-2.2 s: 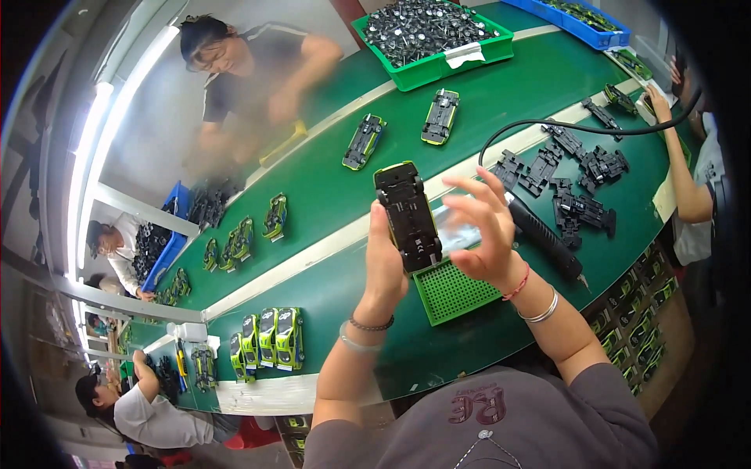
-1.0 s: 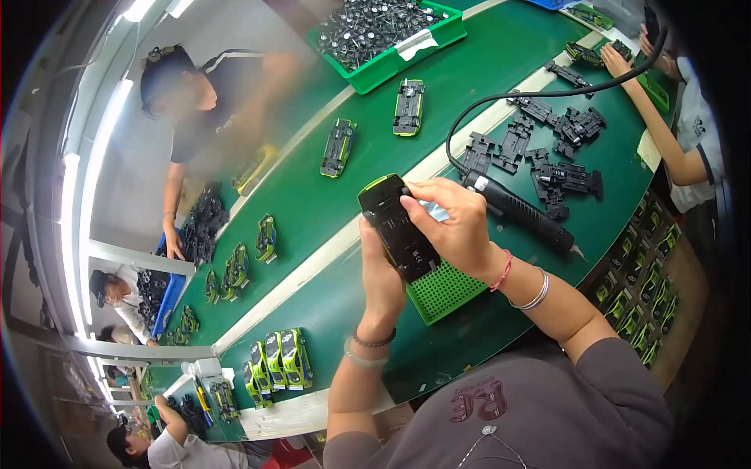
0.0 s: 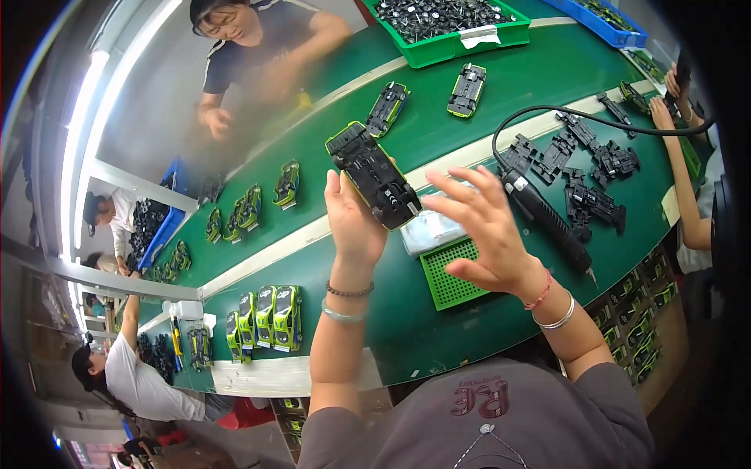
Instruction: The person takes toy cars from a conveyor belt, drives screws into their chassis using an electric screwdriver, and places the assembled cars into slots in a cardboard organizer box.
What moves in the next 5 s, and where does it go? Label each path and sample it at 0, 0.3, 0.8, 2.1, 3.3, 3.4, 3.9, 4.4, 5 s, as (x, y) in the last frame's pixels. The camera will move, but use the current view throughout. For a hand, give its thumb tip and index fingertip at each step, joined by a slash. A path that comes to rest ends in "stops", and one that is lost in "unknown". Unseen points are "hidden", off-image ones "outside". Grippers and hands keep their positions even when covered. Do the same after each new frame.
lime green and black toy car: (373, 176) (375, 180) (395, 185) (397, 148) (316, 458) (315, 460) (311, 458) (316, 454) hidden
black corded electric screwdriver: (548, 220) (548, 220) (548, 220) (548, 220) (548, 220) (548, 220) (534, 203) (582, 222) (584, 234)
left hand: (328, 172)/(369, 149) (333, 174)/(373, 149) (355, 185)/(390, 158) (396, 163)/(395, 145) (313, 456)/(308, 462) (295, 460)/(297, 464) (318, 458)/(310, 460) (299, 455)/(299, 459) (193, 307)/(125, 388)
right hand: (435, 266)/(434, 198) (451, 223)/(455, 202) (442, 215)/(446, 204) (526, 182)/(523, 177) (576, 175)/(576, 164) (568, 177)/(569, 163) (554, 198)/(562, 171) (586, 213)/(597, 180) (570, 263)/(556, 219)

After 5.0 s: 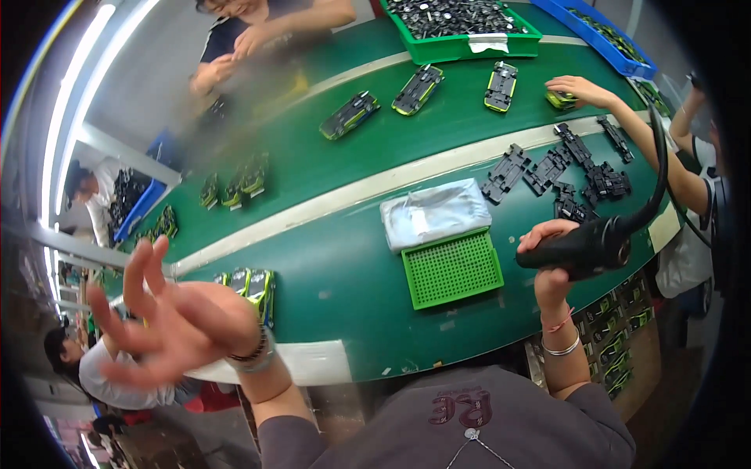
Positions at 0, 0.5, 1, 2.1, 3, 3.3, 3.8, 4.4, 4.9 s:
lime green and black toy car: (418, 89) (429, 86) (406, 78) (436, 212) stops
black corded electric screwdriver: (575, 250) (587, 261) (586, 258) (567, 225) (538, 223) (557, 202) (500, 140) (478, 129) (553, 223)
left hand: (162, 286)/(88, 370) (433, 101)/(418, 76) (407, 120)/(399, 79) (428, 235)/(442, 208) stops
right hand: (555, 277)/(545, 231) (585, 323)/(552, 243) (583, 315)/(545, 236) (612, 301)/(530, 218) (568, 276)/(495, 227) (631, 264)/(533, 185) (560, 175)/(484, 148) (526, 150)/(468, 151) (606, 281)/(523, 224)

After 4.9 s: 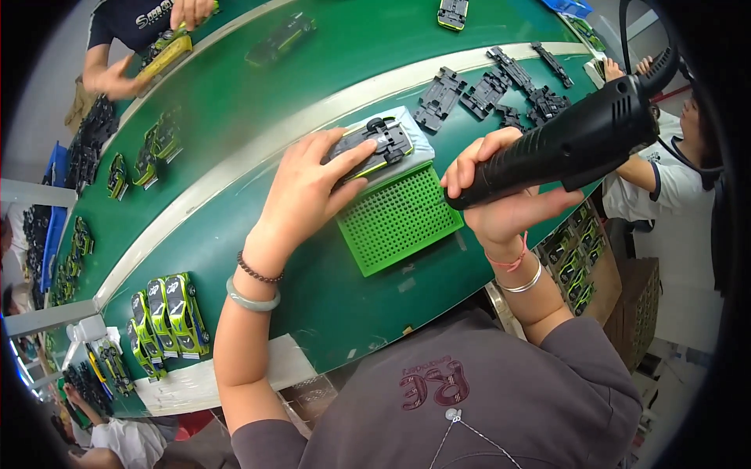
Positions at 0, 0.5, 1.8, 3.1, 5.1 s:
lime green and black toy car: (366, 151) (367, 152) (335, 166) (194, 101) (246, 448)
black corded electric screwdriver: (554, 147) (537, 145) (327, 49) (534, 133) (530, 96)
left hand: (359, 182)/(372, 145) (357, 183)/(372, 146) (324, 202)/(309, 157) (210, 71)/(192, 62) (248, 461)/(239, 448)
right hand: (595, 209)/(484, 152) (569, 205)/(466, 156) (379, 107)/(282, 120) (556, 167)/(490, 136) (557, 122)/(490, 97)

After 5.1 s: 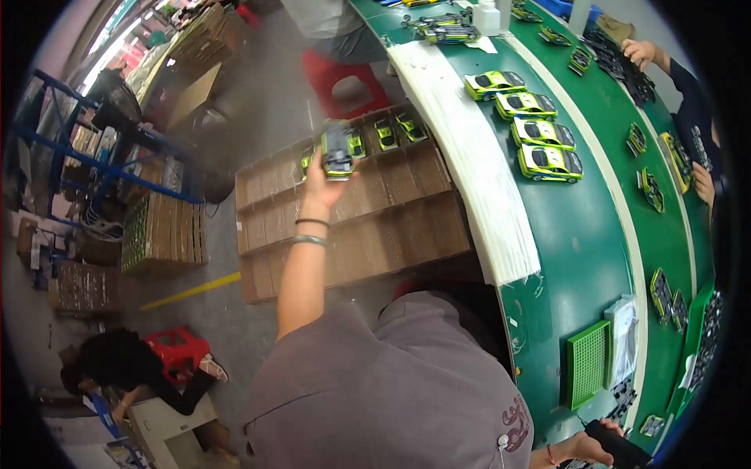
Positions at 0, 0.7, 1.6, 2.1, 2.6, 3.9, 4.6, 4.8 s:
lime green and black toy car: (661, 295) (661, 295) (657, 308) (628, 348) (625, 343) stops
black corded electric screwdriver: (618, 447) (615, 445) (606, 442) (610, 444) (618, 461) (635, 421) (646, 404) (643, 430)
left hand: (317, 147)/(337, 142) (278, 132)/(277, 130) (646, 308)/(659, 300) (612, 335)/(632, 340) (607, 333)/(627, 340) (608, 339)/(627, 343) stops
right hand: (606, 463)/(618, 423) (605, 466)/(613, 426) (594, 456)/(606, 412) (603, 451)/(607, 410) outside/(626, 415) (609, 446)/(631, 377) (630, 419)/(632, 364) (617, 455)/(643, 388)

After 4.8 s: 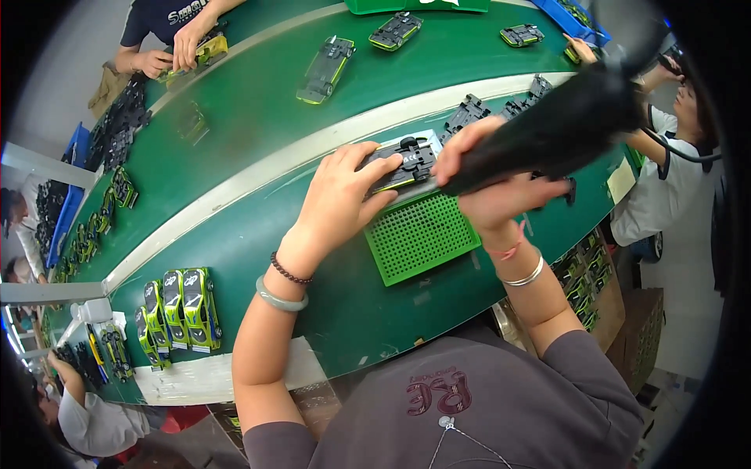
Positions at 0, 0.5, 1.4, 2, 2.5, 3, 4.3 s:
black corded electric screwdriver: (546, 132) (533, 79) (484, 68) (523, 144) (521, 143) (547, 123) (337, 76)
left hand: (391, 193)/(397, 159) (390, 196)/(397, 160) (389, 196)/(397, 161) (391, 193)/(397, 160) (391, 193)/(398, 160) (349, 209)/(333, 149) (356, 207)/(349, 161)
right hand: (578, 196)/(468, 140) (570, 139)/(459, 96) (531, 102)/(438, 92) (554, 201)/(452, 161) (548, 201)/(448, 161) (589, 189)/(461, 127) (357, 111)/(314, 144)

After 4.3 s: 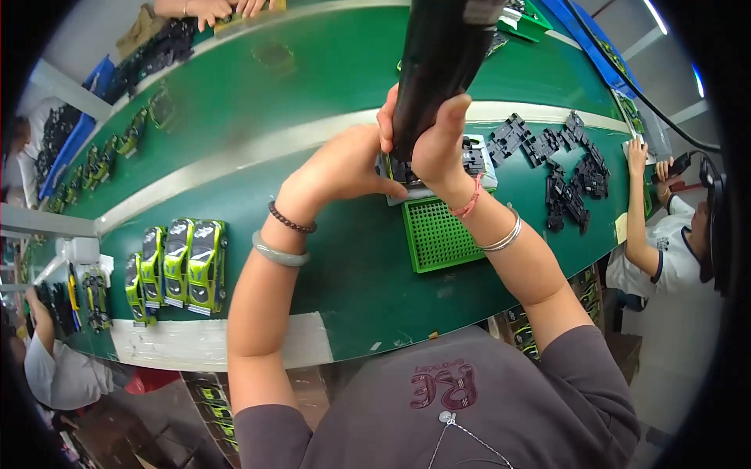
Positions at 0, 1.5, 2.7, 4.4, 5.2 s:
lime green and black toy car: (432, 164) (427, 163) (352, 85) (252, 460) hidden
black corded electric screwdriver: (440, 64) (582, 164) (576, 172) (516, 156) (582, 190)
left hand: (401, 192)/(403, 147) (387, 185)/(384, 139) (355, 85)/(347, 72) (247, 468)/(245, 456) outside
right hand: (461, 99)/(390, 119) (589, 204)/(536, 165) (586, 203)/(534, 169) (218, 405)/(206, 380) (542, 250)/(490, 216)

